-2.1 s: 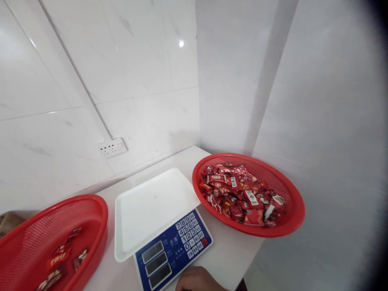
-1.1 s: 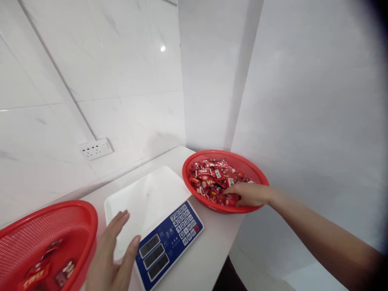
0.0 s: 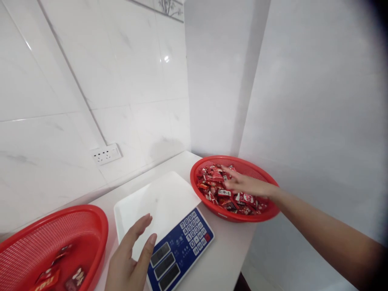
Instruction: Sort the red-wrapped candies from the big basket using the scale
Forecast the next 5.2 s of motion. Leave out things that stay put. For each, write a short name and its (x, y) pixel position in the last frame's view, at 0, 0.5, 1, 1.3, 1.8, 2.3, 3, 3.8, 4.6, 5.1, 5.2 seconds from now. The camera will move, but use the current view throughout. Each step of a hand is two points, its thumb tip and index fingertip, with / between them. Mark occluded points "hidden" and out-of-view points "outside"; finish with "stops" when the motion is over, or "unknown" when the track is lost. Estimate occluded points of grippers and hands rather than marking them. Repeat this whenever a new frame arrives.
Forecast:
long red packet with gold characters: hidden hidden hidden hidden hidden hidden (160, 190) (158, 206) (145, 213) (128, 231) (128, 228)
square dark red candy packet: hidden hidden hidden hidden hidden hidden hidden (180, 189) (175, 196) stops
left hand: (152, 232)/(147, 218) (157, 233)/(153, 221) (154, 234)/(152, 221) (153, 233)/(150, 222) (152, 233)/(150, 222) (151, 234)/(149, 222) (151, 229)/(145, 211) (153, 235)/(150, 216) (139, 225)/(139, 217) (129, 222)/(132, 229) (130, 221)/(132, 228)
right hand: (225, 185)/(220, 168) (234, 207)/(216, 196) (229, 179)/(223, 172) (230, 165)/(229, 160) (237, 191)/(228, 169) (231, 168)/(229, 163) (162, 201)/(164, 186) (183, 194)/(175, 185) (162, 207)/(159, 209) (148, 229)/(147, 219) (148, 239)/(147, 208)

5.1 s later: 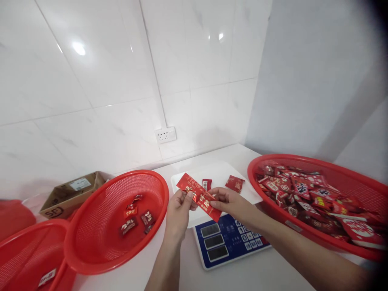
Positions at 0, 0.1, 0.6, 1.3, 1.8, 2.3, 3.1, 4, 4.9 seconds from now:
long red packet with gold characters: (199, 196) (199, 194) (206, 202) (199, 199) (193, 199) stops
small red candy with white label: (207, 184) (207, 184) (207, 184) (207, 184) (206, 186) (209, 191) (207, 202) (211, 194) (210, 194)
left hand: (193, 191)/(194, 197) (193, 191)/(194, 197) (189, 189)/(192, 188) (190, 193)/(174, 177) (182, 191)/(167, 176) (185, 192)/(171, 177) (201, 195)/(200, 193) (207, 203)/(196, 181) (189, 193)/(188, 184)
right hand: (208, 203)/(204, 195) (207, 211)/(205, 186) (210, 204)/(200, 201) (205, 201)/(200, 199) (213, 194)/(200, 193) (207, 199)/(204, 195) (213, 198)/(211, 196) (214, 200)/(209, 194) (262, 192)/(254, 181)

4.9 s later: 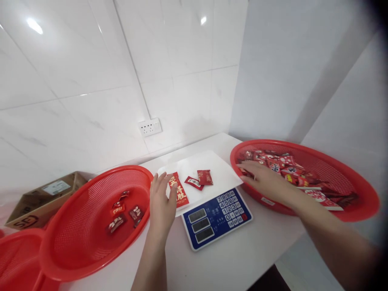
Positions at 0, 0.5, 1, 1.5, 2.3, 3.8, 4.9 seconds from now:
red candy packet with white lettering: hidden hidden hidden (238, 175) (221, 185) (209, 187) (198, 194)
left hand: (174, 185)/(173, 176) (167, 183)/(165, 175) (171, 183)/(170, 176) (172, 184)/(170, 177) (176, 186)/(176, 178) (178, 187)/(179, 179) (204, 193)/(207, 199)
right hand: (242, 176)/(235, 166) (283, 186)/(272, 187) unknown

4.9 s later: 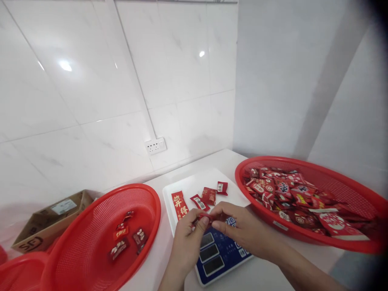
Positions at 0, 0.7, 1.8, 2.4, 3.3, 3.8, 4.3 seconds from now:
red candy packet with white lettering: (204, 217) (215, 227) (201, 220) (188, 213) (213, 232) (210, 219) (217, 224)
left hand: (210, 215)/(214, 221) (214, 220)/(215, 223) (214, 216)/(212, 212) (200, 207)/(204, 227) (213, 215)/(219, 234) (215, 218)/(215, 229) (222, 224)/(216, 239)
right hand: (214, 219)/(210, 219) (215, 225)/(219, 225) (215, 231)/(211, 231) (216, 231)/(209, 228) (211, 216)/(215, 226) (214, 208)/(221, 220) (218, 209)/(228, 226)

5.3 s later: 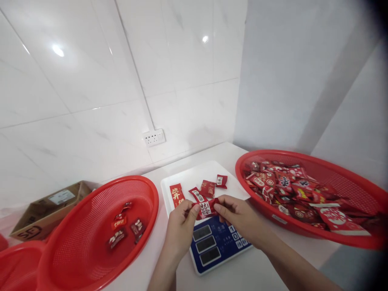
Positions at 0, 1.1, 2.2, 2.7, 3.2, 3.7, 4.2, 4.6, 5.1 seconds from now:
long red packet with gold characters: (178, 197) (178, 197) (178, 197) (178, 197) (189, 190) (185, 194) (186, 212) (188, 209) (188, 201)
small red candy with white label: (198, 196) (198, 196) (198, 196) (198, 196) (195, 201) (181, 193) (179, 218) (181, 215) (187, 210)
square dark red candy packet: (208, 189) (208, 189) (208, 189) (208, 189) (208, 189) (208, 189) (195, 186) (196, 187) hidden
small red candy with white label: (221, 181) (220, 182) (209, 185) (209, 185) (209, 185) (209, 185) hidden hidden hidden
red candy packet with white lettering: (206, 209) (208, 197) (208, 197) (208, 197) (208, 197) (208, 197) (201, 195) hidden hidden
left hand: (197, 203)/(196, 215) (189, 211)/(185, 198) (182, 205)/(178, 190) (192, 207)/(182, 193) (192, 201)/(185, 187) (187, 194)/(177, 184) (185, 211)/(186, 201) (182, 199)/(188, 197) (186, 186)/(197, 184)
right hand: (212, 204)/(217, 213) (218, 187)/(216, 177) (243, 256)/(234, 245) (242, 271)/(230, 258) (243, 269)/(231, 260) (237, 238)/(226, 233) (197, 201)/(192, 183) (200, 185)/(199, 187) (189, 186)/(180, 178)

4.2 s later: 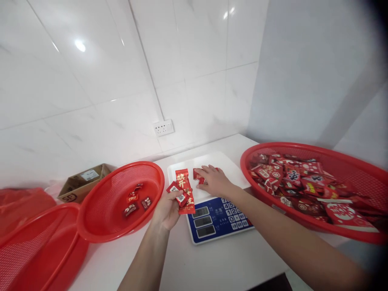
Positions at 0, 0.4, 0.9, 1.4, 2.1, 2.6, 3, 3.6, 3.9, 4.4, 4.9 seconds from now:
long red packet with gold characters: (185, 191) (187, 188) (187, 182) (191, 182) (180, 180) (183, 180) (182, 179) (184, 181) (185, 182) (189, 181) (193, 182)
small red candy with white label: (178, 194) (180, 192) (186, 189) (191, 186) (182, 186) (181, 187) (181, 187) (182, 189) (183, 190) (188, 188) (192, 190)
square dark red candy packet: (198, 173) (199, 174) hidden hidden (200, 179) (195, 171) (197, 174) (208, 167) (208, 167) (210, 169) (212, 171)
left hand: (185, 191)/(187, 183) (184, 181)/(189, 180) (187, 170)/(198, 170) (193, 175)/(193, 173) (183, 175)/(184, 177) (183, 174)/(186, 175) (182, 175)/(188, 174) (184, 177)/(189, 177) (184, 177)/(189, 178) (189, 175)/(192, 178) (197, 177)/(195, 177)
right hand: (198, 186)/(196, 170) (202, 172)/(201, 174) (190, 171)/(183, 163) (195, 172)/(191, 154) (207, 175)/(200, 171) (194, 174)/(195, 161) (197, 168)/(193, 171) (206, 164)/(204, 163) (205, 165)/(204, 163) (207, 166)/(206, 165) (209, 169)/(206, 168)

